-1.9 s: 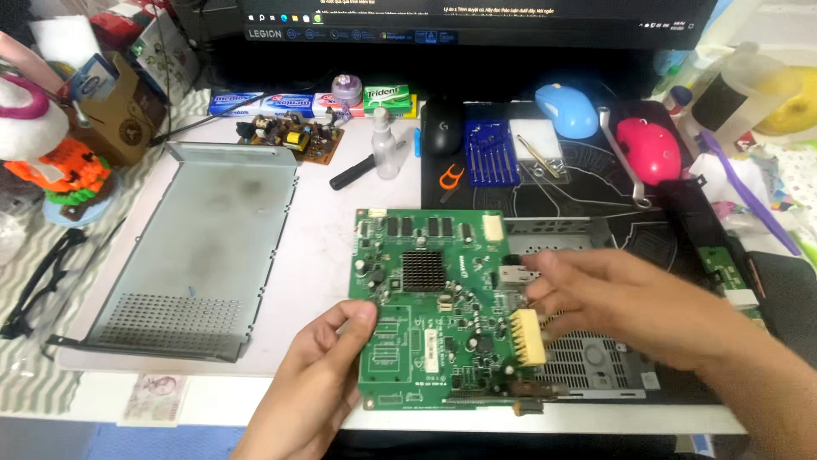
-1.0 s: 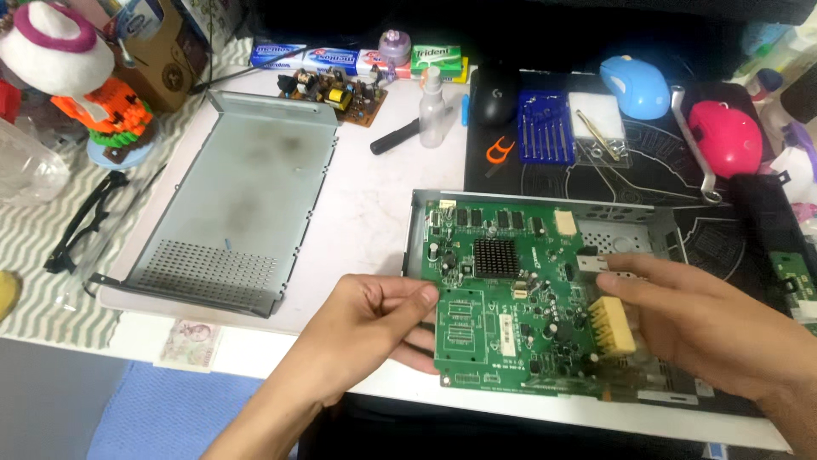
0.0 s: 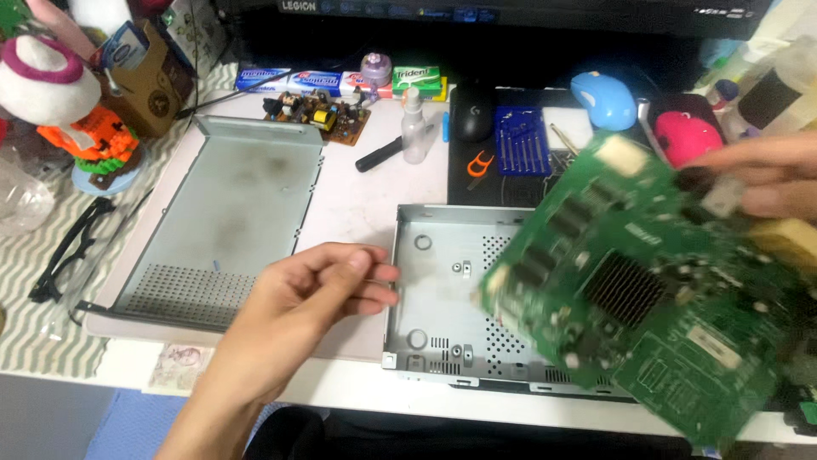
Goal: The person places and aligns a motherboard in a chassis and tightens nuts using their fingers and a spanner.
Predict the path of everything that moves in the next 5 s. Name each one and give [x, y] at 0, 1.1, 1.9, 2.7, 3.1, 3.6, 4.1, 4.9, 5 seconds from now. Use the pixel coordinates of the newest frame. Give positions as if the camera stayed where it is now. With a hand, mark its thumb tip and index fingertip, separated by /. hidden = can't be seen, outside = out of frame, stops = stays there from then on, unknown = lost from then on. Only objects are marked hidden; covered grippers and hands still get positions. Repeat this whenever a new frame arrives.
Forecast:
green motherboard: [645, 291] [499, 276] [445, 287] [540, 306] [549, 306] [565, 306] [562, 305] stops
left hand: [363, 259]/[389, 265] [401, 283]/[430, 268] [391, 282]/[422, 276] [447, 309]/[466, 304] [460, 309]/[479, 304] [467, 311]/[480, 307] [469, 307]/[480, 300] [468, 300]/[467, 288] [467, 301]/[465, 289]
right hand: [749, 205]/[691, 167] [649, 186]/[608, 175] [773, 166]/[686, 174] [725, 260]/[696, 241] [703, 280]/[678, 266] [670, 299]/[663, 285] [671, 300]/[658, 295] [666, 308]/[655, 289] [667, 308]/[657, 287]

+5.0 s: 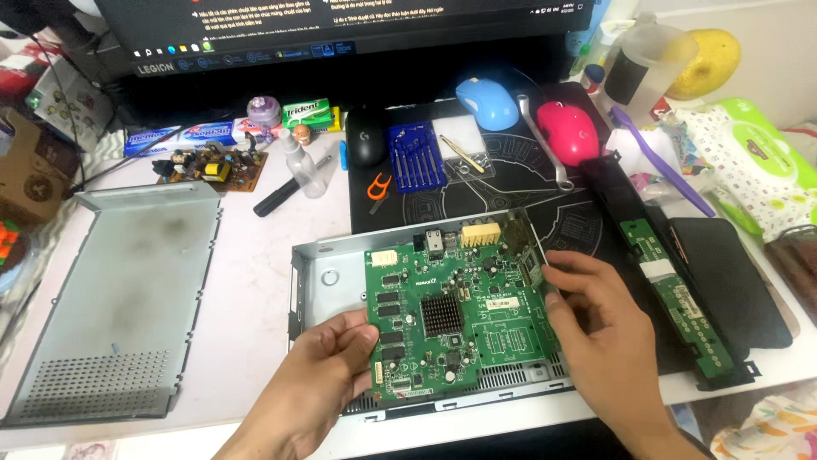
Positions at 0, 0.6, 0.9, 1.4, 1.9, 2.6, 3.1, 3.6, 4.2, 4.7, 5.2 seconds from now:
left hand: [373, 331]/[378, 317] [377, 333]/[380, 320] [378, 330]/[385, 321] [393, 344]/[372, 326] [409, 264]/[408, 214] [421, 250]/[431, 234] [421, 249]/[430, 231] [417, 252]/[429, 223] [414, 252]/[413, 248] [413, 251]/[403, 251] [415, 249]/[413, 247]
right hand: [552, 298]/[540, 280] [549, 298]/[541, 272] [545, 295]/[549, 263] [540, 295]/[540, 257] [540, 277]/[542, 238] [538, 282]/[550, 271] [536, 281]/[516, 219] [534, 280]/[495, 229] [493, 370]/[514, 361] [481, 362]/[509, 358] [480, 366]/[496, 361]

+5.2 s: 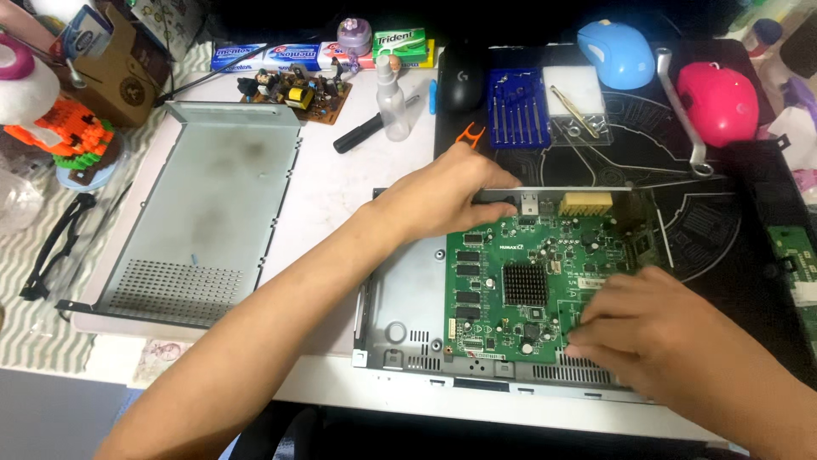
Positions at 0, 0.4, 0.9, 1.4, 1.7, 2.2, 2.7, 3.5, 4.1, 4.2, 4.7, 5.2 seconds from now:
green motherboard: [539, 281] [536, 281] [542, 283] [508, 322] [454, 322] [389, 317] [390, 311] [408, 294] [402, 296] stops
metal chassis tray: [513, 289] [513, 289] [508, 291] [464, 317] [415, 307] [367, 294] [362, 287] [368, 271] [366, 278] stops
small metal nut: hidden hidden hidden hidden hidden hidden hidden hidden [559, 242] [547, 251] [538, 256] [535, 258]
left hand: [513, 213]/[510, 211] [509, 218]/[516, 182] [510, 211]/[472, 200] [487, 236]/[471, 213] [467, 230]/[444, 206] [416, 236]/[415, 207] [420, 232]/[406, 212] [418, 217]/[404, 199] [411, 218]/[398, 200] stops
right hand: [564, 354]/[583, 353] [598, 337]/[598, 315] [640, 210]/[634, 192] [635, 258]/[615, 221] [602, 286]/[567, 255] [513, 316]/[500, 271] [530, 318]/[518, 280] [573, 127]/[578, 126] [571, 248]/[554, 240] [561, 258]/[541, 251] [546, 260]/[534, 257] [546, 259]/[530, 258]

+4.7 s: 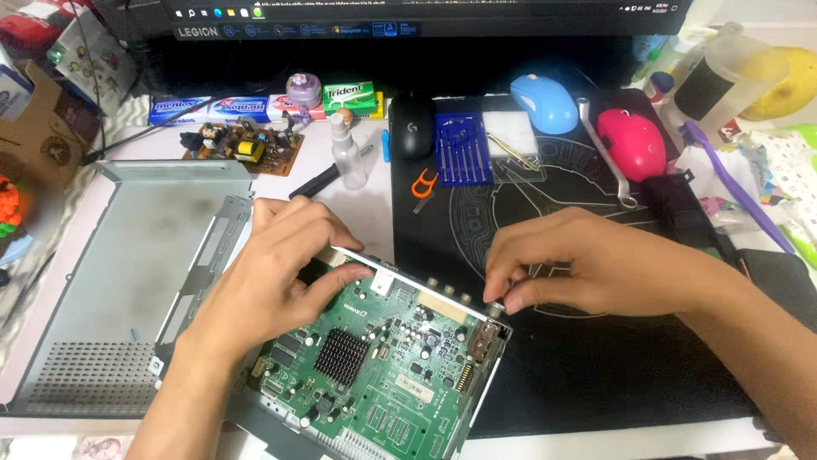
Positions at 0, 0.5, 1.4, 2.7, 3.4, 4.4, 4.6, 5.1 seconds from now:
left hand: [372, 277]/[356, 261] [372, 279]/[354, 261] [371, 278]/[354, 260] [371, 275]/[355, 259] [371, 276]/[355, 259] [428, 316]/[404, 271] [431, 313]/[381, 281] [429, 316]/[384, 276]
right hand: [504, 311]/[493, 308] [504, 311]/[489, 308] [549, 277]/[478, 291] [553, 289]/[481, 287] [553, 282]/[482, 285] [485, 349]/[485, 269] [485, 355]/[484, 272] [530, 365]/[492, 317]

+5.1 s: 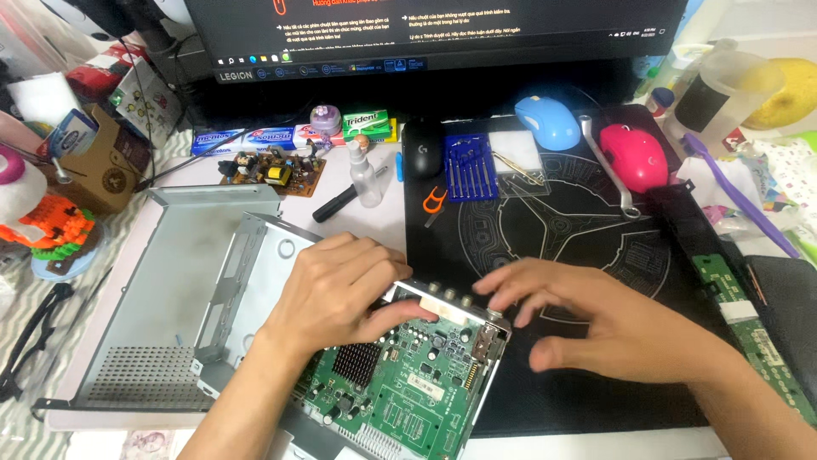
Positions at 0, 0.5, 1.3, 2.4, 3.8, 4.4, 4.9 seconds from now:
green motherboard: [386, 368] [383, 373] [387, 371] [387, 373] [386, 373] [383, 379] [378, 386]
metal chassis tray: [347, 350] [347, 355] [347, 352] [345, 354] [348, 355] [344, 365] [339, 369]
right hand: [526, 359]/[493, 318] [508, 317]/[486, 320] [505, 315]/[489, 311] [505, 313]/[483, 313] [503, 316]/[493, 321] [501, 306]/[476, 310] [501, 314]/[488, 314]

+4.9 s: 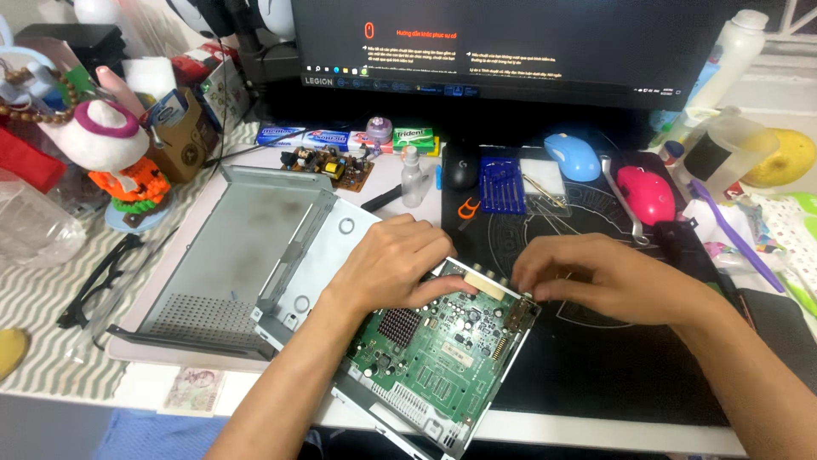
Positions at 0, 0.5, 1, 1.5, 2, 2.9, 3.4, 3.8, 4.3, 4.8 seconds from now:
green motherboard: [425, 340] [424, 337] [425, 335] [429, 334] [430, 334] [433, 334] [430, 331] [432, 331] [436, 329] [439, 328]
metal chassis tray: [393, 322] [393, 320] [394, 318] [398, 317] [398, 316] [397, 314] [397, 312] [400, 312] [405, 311] [408, 308]
left hand: [475, 290]/[437, 262] [475, 288]/[434, 262] [478, 290]/[435, 264] [477, 289]/[441, 263] [476, 286]/[449, 262] stops
right hand: [534, 294]/[521, 294] [536, 298]/[519, 298] [533, 296]/[521, 296] [534, 295]/[519, 296] [532, 286]/[521, 292] [569, 203]/[565, 203] [561, 204]/[558, 206] [555, 202]/[551, 201] [551, 288]/[531, 266] [547, 291]/[535, 284]

